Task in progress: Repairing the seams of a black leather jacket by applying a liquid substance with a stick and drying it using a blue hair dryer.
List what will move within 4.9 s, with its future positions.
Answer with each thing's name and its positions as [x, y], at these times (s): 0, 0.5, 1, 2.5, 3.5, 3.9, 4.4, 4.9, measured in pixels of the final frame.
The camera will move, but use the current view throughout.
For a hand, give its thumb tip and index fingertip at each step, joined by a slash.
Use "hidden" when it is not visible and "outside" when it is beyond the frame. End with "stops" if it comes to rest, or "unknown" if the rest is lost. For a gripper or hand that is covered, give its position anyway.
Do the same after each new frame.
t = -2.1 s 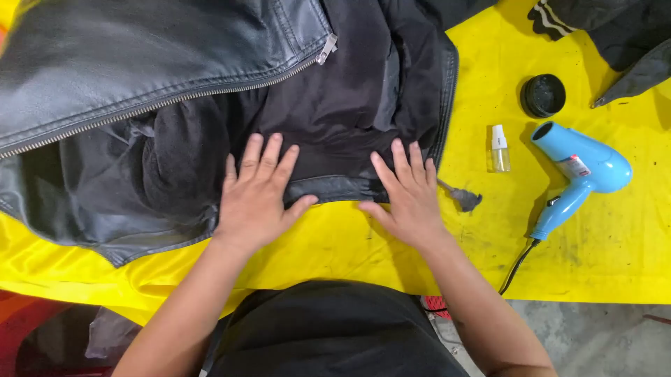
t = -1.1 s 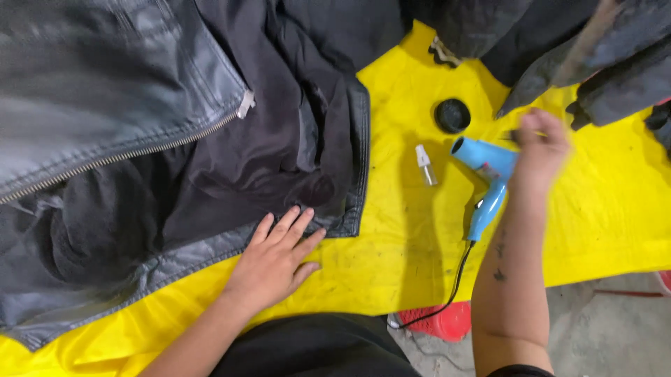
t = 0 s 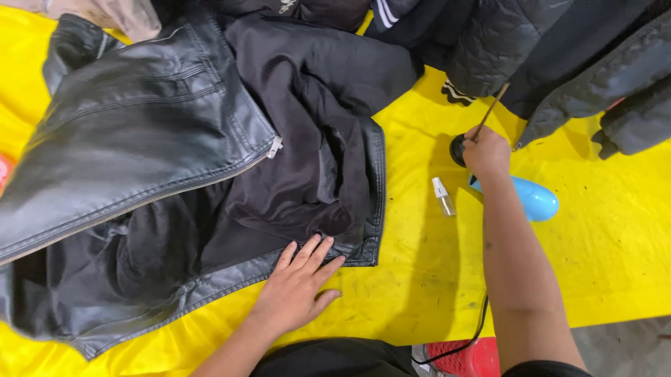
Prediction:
wooden stick with dark cloth tip: [486, 115] [464, 196] [401, 218] [312, 242] [366, 228] [383, 233] [323, 236] [308, 249]
left hand: [340, 291]/[344, 258] [350, 252]/[355, 237] [332, 240]/[339, 218] [294, 251]/[299, 221] [294, 251]/[299, 221] [247, 349]/[254, 322] outside outside
right hand: [469, 140]/[466, 140] [426, 203]/[422, 206] [369, 231]/[376, 228] [305, 244]/[309, 243] [347, 236]/[349, 237] [358, 241]/[359, 238] [306, 246]/[307, 245] [300, 248]/[304, 248]

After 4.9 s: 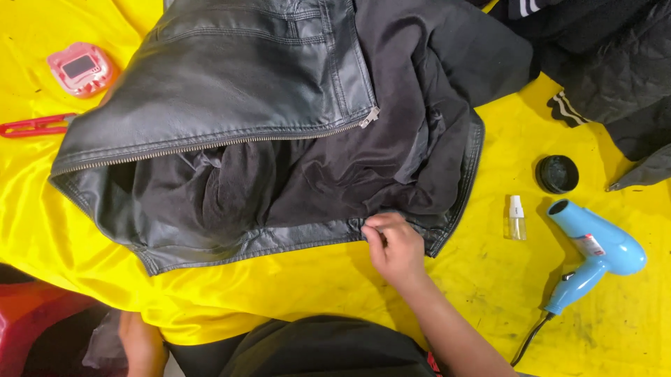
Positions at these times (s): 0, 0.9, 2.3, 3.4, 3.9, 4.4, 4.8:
wooden stick with dark cloth tip: [377, 232] [472, 243] [396, 238] [410, 240] [455, 228] [613, 160] [637, 149]
left hand: [160, 307]/[148, 295] [111, 306]/[101, 312] [328, 239]/[337, 228] stops
right hand: [364, 228]/[367, 229] [424, 239]/[425, 236] [367, 234]/[365, 231] [385, 238]/[384, 238] [424, 236]/[423, 235] [580, 173]/[578, 169] [576, 168]/[582, 168]

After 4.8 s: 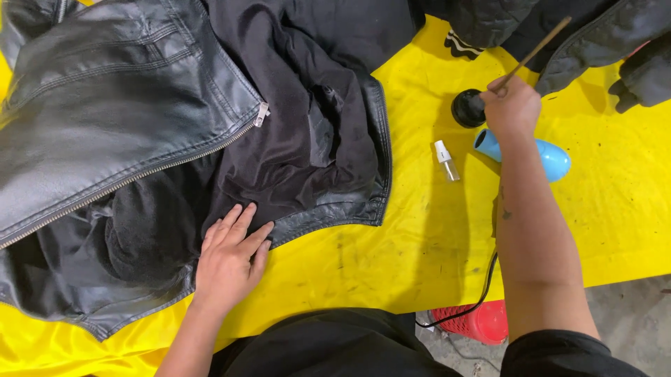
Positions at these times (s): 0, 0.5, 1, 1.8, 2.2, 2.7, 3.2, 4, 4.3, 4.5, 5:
wooden stick with dark cloth tip: [524, 62] [499, 106] [308, 221] [331, 224] [289, 232] [261, 283] [381, 199] [366, 175] stops
left hand: [266, 243]/[272, 228] [266, 243]/[269, 228] [235, 248]/[233, 228] [235, 250]/[234, 228] [234, 251]/[232, 229] [235, 251]/[232, 228] [240, 251]/[238, 232] [275, 235]/[284, 224] [273, 242]/[282, 232] [271, 245]/[279, 236] [278, 251]/[285, 238]
right hand: [482, 97]/[487, 95] [478, 102]/[483, 104] [281, 233]/[283, 231] [297, 229]/[298, 228] [263, 240]/[265, 238] [243, 266]/[238, 266] [331, 217]/[328, 216] [322, 201]/[320, 198] stops

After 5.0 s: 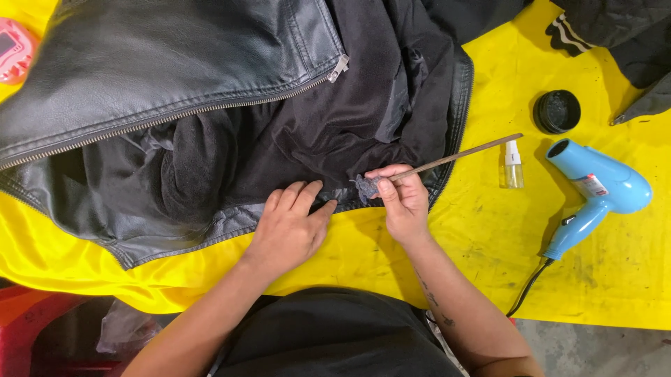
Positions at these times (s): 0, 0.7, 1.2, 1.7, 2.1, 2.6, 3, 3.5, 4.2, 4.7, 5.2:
wooden stick with dark cloth tip: [439, 161] [432, 173] [432, 171] [410, 170] [377, 210] [360, 205] [458, 163] stops
left hand: [322, 220]/[331, 208] [325, 222]/[329, 204] [325, 228]/[330, 209] [319, 223]/[320, 214] [313, 219]/[317, 212] [313, 221]/[317, 211] [316, 222]/[321, 210] [373, 222]/[382, 200] [358, 218]/[359, 206] [376, 196]/[380, 193] [336, 203]/[329, 207]
right hand: [382, 180]/[379, 177] [372, 185]/[371, 182] [374, 186]/[372, 181] [357, 192]/[357, 188] [361, 205]/[360, 209] [344, 205]/[343, 205] [416, 182]/[413, 180] [427, 178]/[421, 177] stops

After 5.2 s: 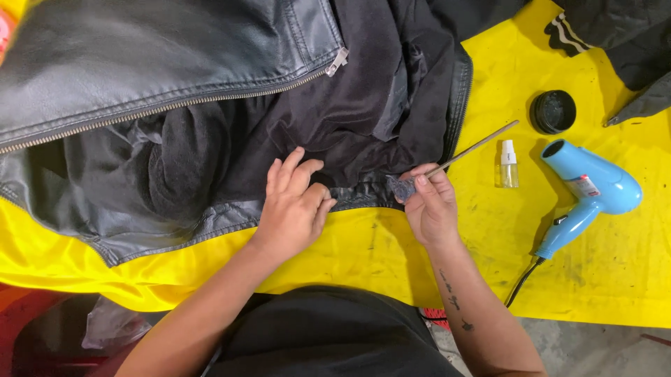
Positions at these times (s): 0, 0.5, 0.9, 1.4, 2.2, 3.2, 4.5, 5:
wooden stick with dark cloth tip: [455, 158] [454, 166] [328, 213] [385, 186] [458, 162] [464, 170] [335, 202] [306, 223]
left hand: [331, 200]/[324, 204] [315, 208]/[319, 206] [310, 220]/[311, 210] [309, 219]/[312, 208] [321, 221]/[323, 209] [329, 199]/[330, 201] [263, 207]/[274, 192] [263, 211]/[275, 188]
right hand: [419, 177]/[413, 174] [396, 185]/[395, 183] [321, 204]/[319, 204] [343, 199]/[339, 196] [417, 181]/[411, 179] [408, 189]/[406, 185] [308, 211]/[308, 204] [294, 219]/[290, 214]

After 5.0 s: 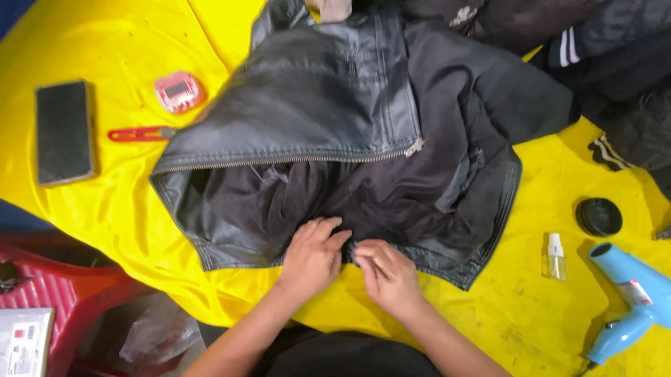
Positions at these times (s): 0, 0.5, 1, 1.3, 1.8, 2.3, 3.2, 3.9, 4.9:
wooden stick with dark cloth tip: [372, 264] [522, 248] [530, 246] [529, 249] [523, 248] [521, 250] [503, 268] [512, 259] [556, 272]
left hand: [336, 249]/[348, 232] [344, 245]/[352, 235] [376, 254]/[379, 249] [396, 256]/[400, 246] [420, 257]/[419, 260] [428, 253]/[427, 257] [384, 242]/[390, 242] [387, 238]/[390, 237] [438, 259]/[446, 260]
right hand: [364, 258]/[359, 254] [466, 253]/[462, 252] [474, 248]/[470, 245] [480, 254]/[474, 249] [483, 252]/[475, 249] [481, 254]/[475, 250] [460, 264]/[461, 262] [460, 269]/[464, 264] [489, 266]/[489, 264]

